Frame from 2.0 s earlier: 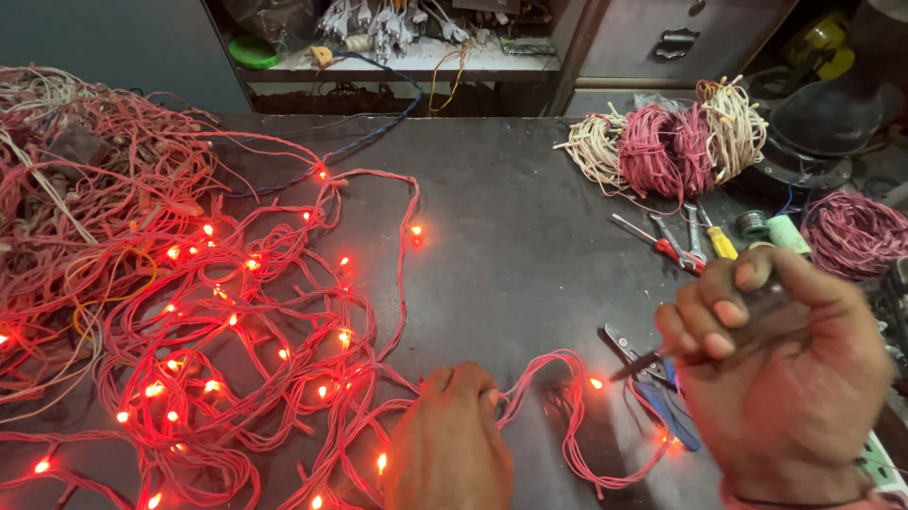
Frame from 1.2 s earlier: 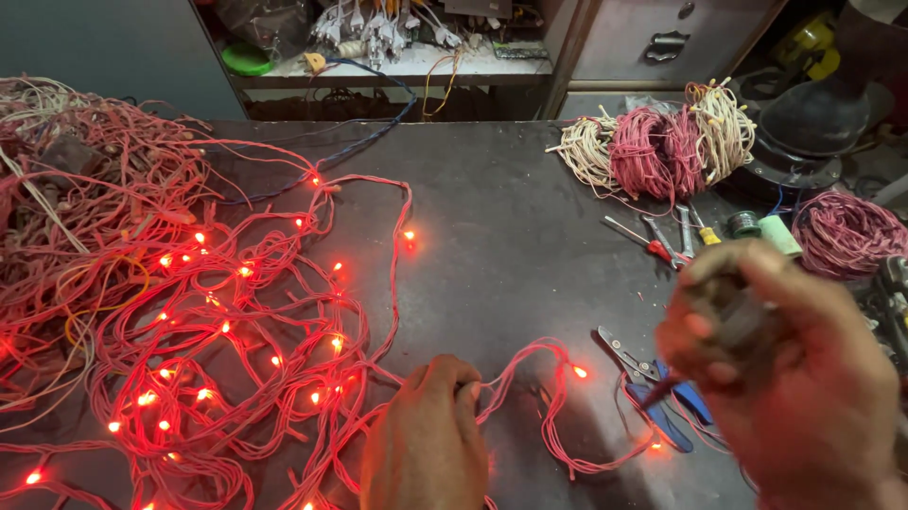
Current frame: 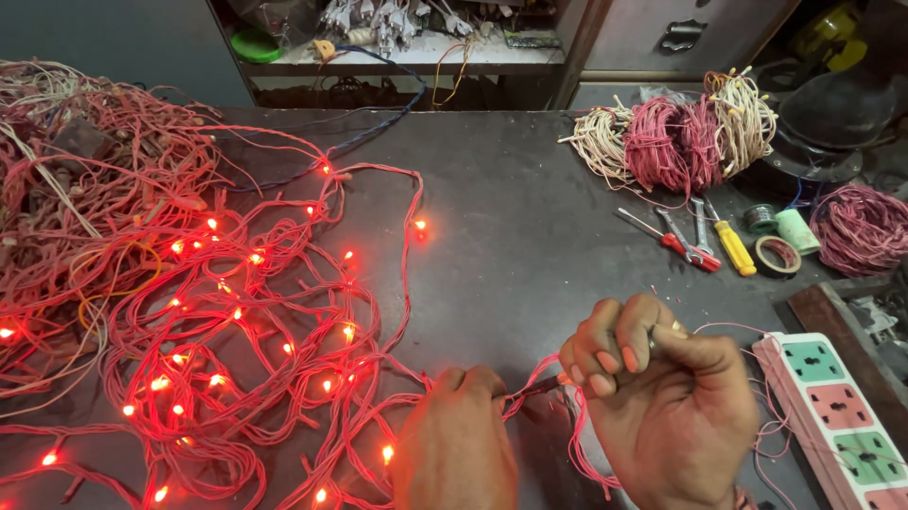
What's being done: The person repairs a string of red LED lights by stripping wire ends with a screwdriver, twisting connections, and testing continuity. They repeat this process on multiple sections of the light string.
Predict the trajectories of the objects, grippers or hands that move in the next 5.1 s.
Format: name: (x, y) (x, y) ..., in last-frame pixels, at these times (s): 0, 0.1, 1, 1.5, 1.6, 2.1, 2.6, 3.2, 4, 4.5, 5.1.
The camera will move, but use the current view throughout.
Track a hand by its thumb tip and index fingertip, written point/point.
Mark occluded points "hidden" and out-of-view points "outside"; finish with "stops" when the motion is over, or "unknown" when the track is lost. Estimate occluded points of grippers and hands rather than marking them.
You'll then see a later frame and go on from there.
right hand: (680, 335)/(648, 366) (681, 334)/(649, 366) (665, 342)/(631, 368) (664, 338)/(630, 364) (664, 338)/(630, 364) (666, 337)/(633, 363) (685, 335)/(651, 362) (672, 337)/(640, 368) (668, 334)/(638, 367) (667, 338)/(634, 367) (659, 335)/(630, 364)

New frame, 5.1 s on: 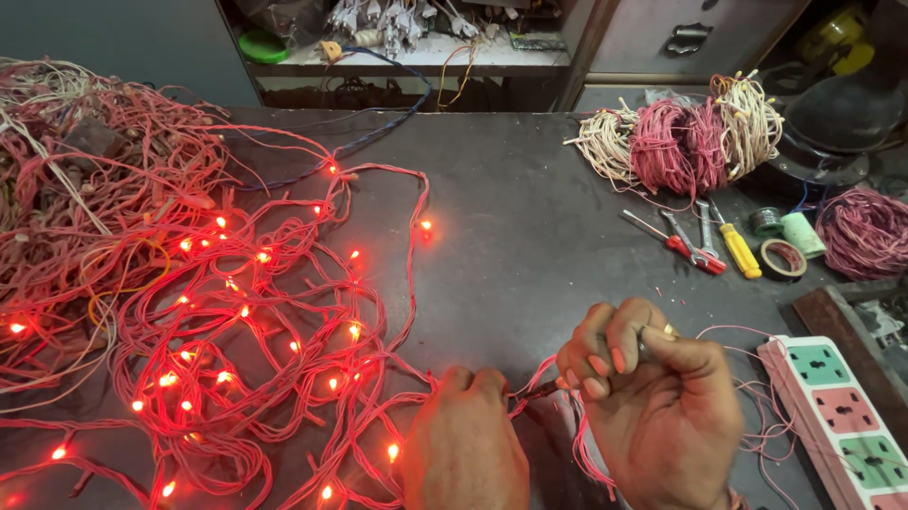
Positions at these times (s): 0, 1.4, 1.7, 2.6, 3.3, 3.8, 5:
left hand: (495, 406)/(495, 386) (494, 417)/(497, 388) stops

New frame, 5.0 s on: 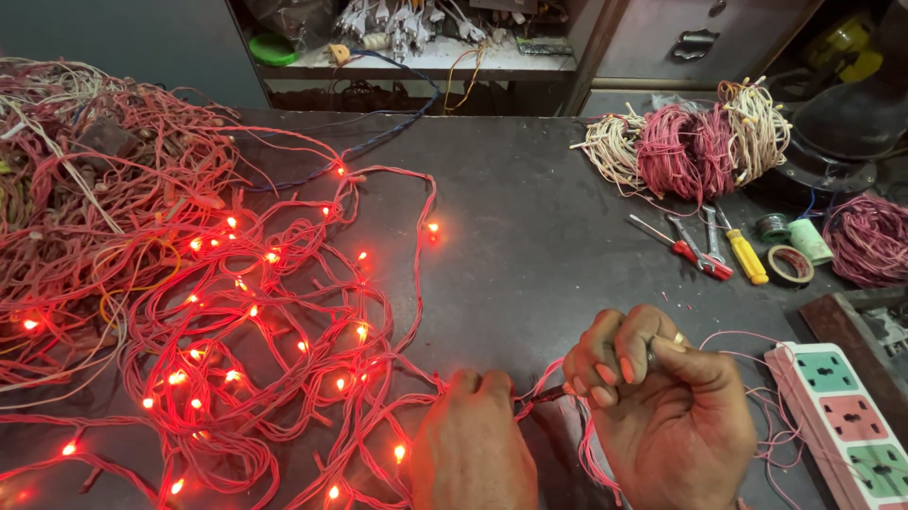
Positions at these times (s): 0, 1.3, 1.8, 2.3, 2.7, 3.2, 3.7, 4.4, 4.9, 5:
clear-handled tester screwdriver: (580, 384) (573, 372) (573, 366) (575, 365) (577, 368) (622, 361) (616, 361) (625, 368) (632, 368) (619, 369)
left hand: (496, 426)/(501, 390) (495, 419)/(498, 390) (496, 417)/(502, 388) (502, 411)/(502, 386) (504, 397)/(500, 386) (513, 361)/(511, 344) (533, 350)/(508, 312) (530, 370)/(522, 343) stops
right hand: (675, 347)/(645, 376) (652, 334)/(607, 348) (641, 335)/(581, 332) (646, 328)/(593, 331) (669, 328)/(626, 335) (577, 356)/(572, 331) (568, 359)/(561, 346) (563, 377)/(559, 346) (562, 376)/(556, 350) (571, 383)/(559, 335)

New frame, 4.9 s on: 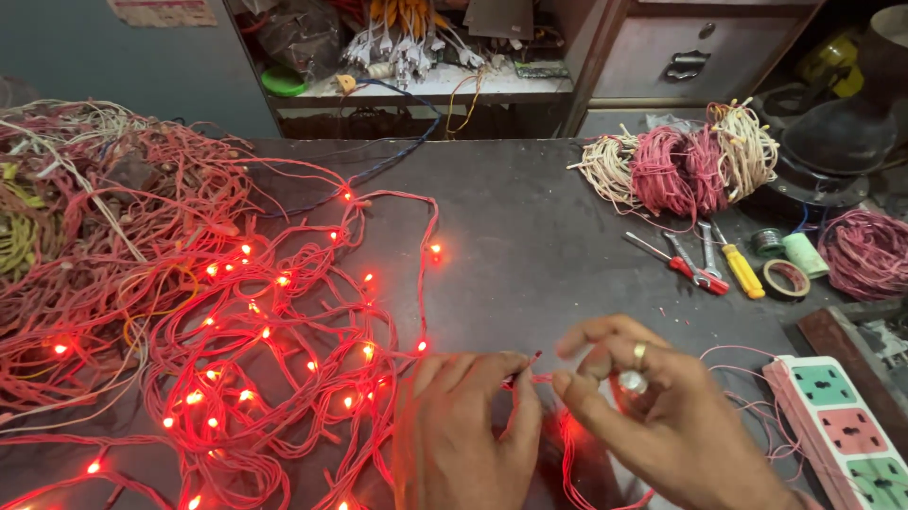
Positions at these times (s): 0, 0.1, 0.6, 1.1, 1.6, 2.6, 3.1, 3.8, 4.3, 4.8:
clear-handled tester screwdriver: (630, 382) (616, 384) (634, 384) (622, 401) (661, 382) (706, 352) (664, 304) (649, 322) stops
left hand: (526, 380)/(519, 360) (524, 383)/(521, 361) (537, 385)/(527, 367) (531, 378)/(521, 366) (549, 383)/(549, 368) (529, 383)/(523, 363) (523, 385)/(515, 367) (525, 381)/(521, 359) (530, 385)/(524, 369) (537, 382)/(529, 366)
right hand: (564, 391)/(557, 366) (572, 398)/(559, 350) (565, 384)/(557, 363) (562, 386)/(564, 363) (593, 386)/(586, 382) (744, 290)/(726, 268) (728, 295)/(740, 296) (570, 386)/(558, 367) (554, 393)/(553, 379) (568, 391)/(566, 383)

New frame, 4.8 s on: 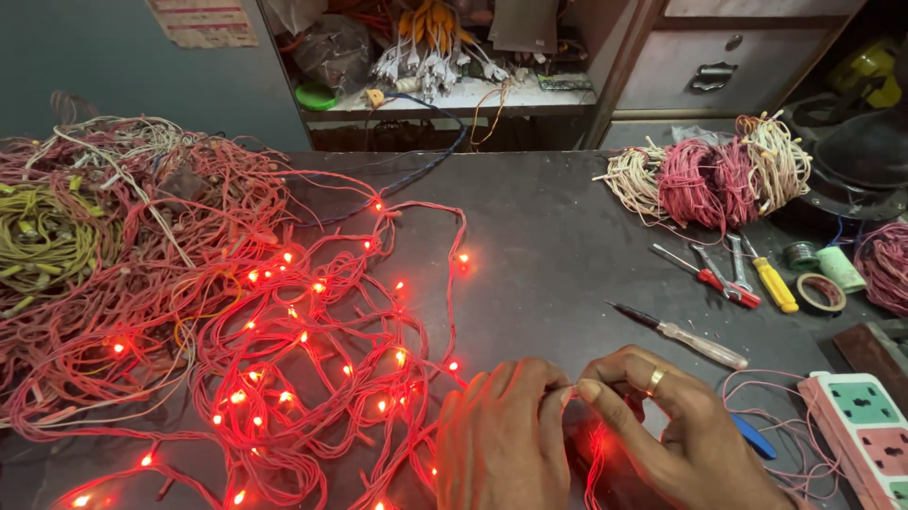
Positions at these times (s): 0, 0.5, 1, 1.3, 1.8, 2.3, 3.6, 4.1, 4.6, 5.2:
left hand: (564, 392)/(555, 376) (564, 397)/(560, 380) (559, 397)/(555, 373) (555, 397)/(553, 378) (564, 397)/(558, 377) (556, 396)/(552, 372) (564, 396)/(559, 375) (564, 399)/(563, 376) (565, 400)/(559, 396) (567, 407)/(562, 388)
right hand: (594, 402)/(592, 394) (590, 398)/(587, 396) (606, 396)/(588, 390) (595, 407)/(585, 392) (592, 395)/(591, 401) (589, 396)/(584, 392) (627, 414)/(613, 360) (599, 398)/(588, 394) (598, 401)/(593, 392) (600, 398)/(600, 401)

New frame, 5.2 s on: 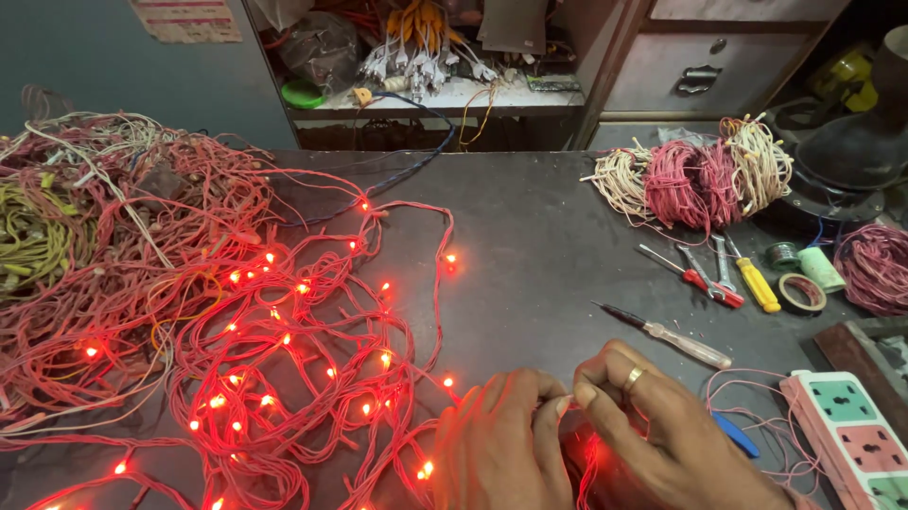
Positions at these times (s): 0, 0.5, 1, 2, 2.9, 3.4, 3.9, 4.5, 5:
left hand: (554, 408)/(550, 388) (561, 405)/(557, 390) (549, 397)/(541, 381) (547, 398)/(541, 388) (575, 391)/(570, 373) (561, 386)/(559, 372) (560, 391)/(559, 380) (549, 389)/(546, 384) (552, 391)/(549, 385)
right hand: (587, 398)/(587, 401) (589, 393)/(591, 406) (588, 407)/(579, 388) (571, 404)/(569, 390) (603, 379)/(599, 373) (598, 383)/(587, 380) (597, 382)/(584, 384) (579, 393)/(568, 392) (592, 392)/(576, 390)

